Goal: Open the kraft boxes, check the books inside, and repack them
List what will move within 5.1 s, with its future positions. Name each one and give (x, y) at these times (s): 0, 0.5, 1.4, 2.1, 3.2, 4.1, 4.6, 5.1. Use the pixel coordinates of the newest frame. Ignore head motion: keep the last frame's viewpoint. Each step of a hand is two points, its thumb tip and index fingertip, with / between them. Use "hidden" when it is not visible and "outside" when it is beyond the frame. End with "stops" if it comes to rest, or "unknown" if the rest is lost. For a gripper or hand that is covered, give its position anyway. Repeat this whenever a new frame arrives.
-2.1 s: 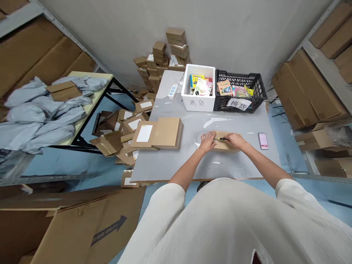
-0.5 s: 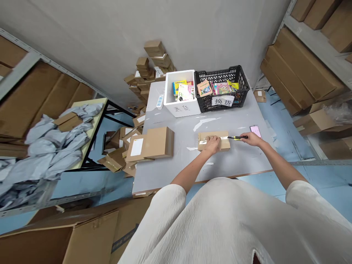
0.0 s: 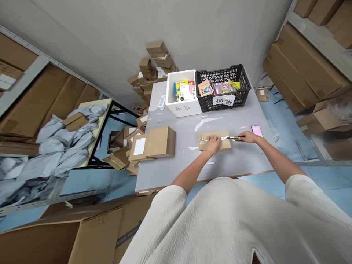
small kraft box with white label: (215, 141) (215, 141) (215, 141) (215, 140) (215, 139) (211, 137) (207, 139) (207, 140)
black and yellow utility knife: (236, 139) (236, 140) (238, 139) (240, 141) (221, 131) (227, 132) (225, 134) (230, 138)
left hand: (219, 149)/(221, 141) (220, 149)/(222, 141) (218, 140)/(221, 134) (217, 139)/(221, 132) (211, 145)/(209, 137) (215, 149)/(216, 134) (215, 148)/(217, 140) (215, 149)/(217, 140)
right hand: (238, 139)/(241, 142) (237, 142)/(239, 144) (241, 141)/(240, 142) (240, 143)/(237, 139) (222, 135)/(222, 132) (226, 134)/(228, 133) (225, 136)/(227, 139) (231, 140)/(233, 141)

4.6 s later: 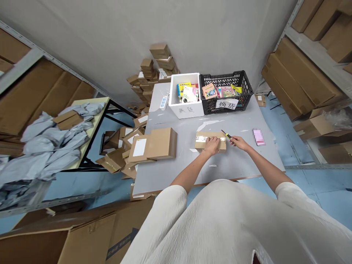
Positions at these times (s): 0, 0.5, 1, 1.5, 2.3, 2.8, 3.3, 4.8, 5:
small kraft box with white label: (211, 142) (211, 142) (211, 142) (211, 142) (211, 143) (212, 143) (219, 144) (219, 141) (219, 140)
black and yellow utility knife: (229, 136) (233, 140) (235, 142) (235, 142) (232, 143) (238, 138) (250, 137) (247, 147) (247, 147)
left hand: (219, 151)/(220, 142) (218, 151)/(221, 142) (218, 151)/(220, 143) (219, 145)/(220, 137) (217, 141)/(219, 135) (218, 141)/(219, 135) (225, 142)/(224, 135) (209, 144)/(207, 139) (210, 148)/(207, 141)
right hand: (229, 138)/(230, 141) (235, 142)/(236, 144) (233, 144)/(238, 147) (234, 143)/(237, 145) (235, 146)/(231, 141) (240, 143)/(239, 138) (249, 144)/(250, 142) (232, 142)/(232, 139) (232, 143)/(232, 140)

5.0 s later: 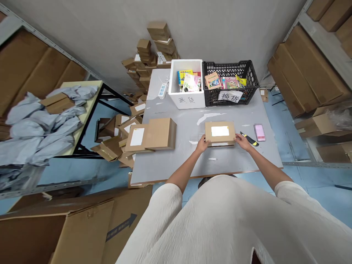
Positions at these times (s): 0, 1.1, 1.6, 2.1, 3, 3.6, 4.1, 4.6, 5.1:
white translucent wrapping bag: hidden hidden (218, 137) (218, 137) (218, 137) (218, 137) (210, 140) (214, 138) (214, 138)
left hand: (210, 141)/(207, 134) (206, 137)/(205, 133) (206, 132)/(205, 132) (205, 140)/(207, 139) (210, 147)/(210, 131) (211, 148)/(208, 130) stops

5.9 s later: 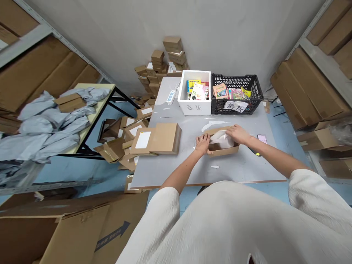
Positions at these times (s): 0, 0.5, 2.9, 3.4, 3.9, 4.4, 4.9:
small kraft box with white label: (222, 143) (214, 122) (206, 120) stops
white translucent wrapping bag: (222, 138) (219, 141) (223, 153) (220, 152) (222, 148) (218, 156) (215, 159)
left hand: (211, 154)/(212, 134) (207, 138)/(204, 126) (216, 156)/(214, 152) (222, 162)/(218, 154) (219, 155)/(216, 145) (215, 158)/(215, 157) (213, 164)/(213, 159)
right hand: (229, 135)/(227, 135) (234, 148)/(234, 146) (233, 151)/(232, 148) (230, 156)/(230, 152) (227, 154)/(227, 153) (226, 156)/(223, 155) (227, 157)/(227, 154)

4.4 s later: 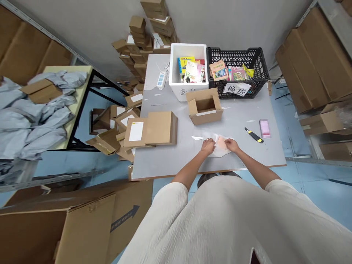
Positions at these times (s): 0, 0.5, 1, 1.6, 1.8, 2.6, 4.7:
white translucent wrapping bag: (218, 145) (215, 148) (214, 145) (211, 138) (212, 133) (204, 92) (207, 105)
small pink picture book: (222, 143) (221, 142) (228, 136) stops
left hand: (214, 147)/(215, 146) (213, 152)/(213, 147) (206, 150)/(208, 146) (208, 140)/(212, 139) (211, 135)/(212, 128) (201, 99)/(202, 98) (228, 145)/(226, 141)
right hand: (226, 144)/(223, 143) (226, 145)/(226, 142) (236, 138)/(234, 137) (213, 142)/(211, 135) (214, 137)/(214, 136) (208, 101)/(205, 100) (231, 139)/(230, 136)

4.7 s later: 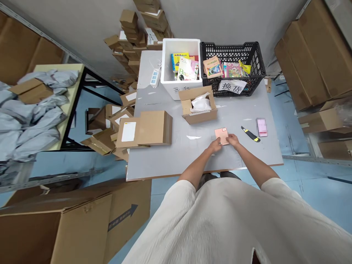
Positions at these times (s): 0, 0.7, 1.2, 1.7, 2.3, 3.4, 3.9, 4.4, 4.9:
small pink picture book: (222, 136) (211, 139) (211, 136) (209, 134) (206, 131) (232, 111) (235, 87) (233, 69) (233, 69)
left hand: (223, 145)/(222, 141) (207, 141)/(207, 140) (211, 134)/(211, 136) (208, 131)/(208, 133) (210, 129)/(210, 132) (227, 124)/(227, 118) (231, 103)/(230, 98) (227, 89)/(225, 82) (226, 100)/(225, 95)
right hand: (227, 138)/(226, 135) (216, 141)/(217, 140) (216, 138)/(215, 137) (216, 136)/(216, 132) (211, 138)/(209, 136) (238, 118)/(239, 117) (239, 97)/(239, 96) (233, 88)/(236, 86) (232, 98)/(232, 96)

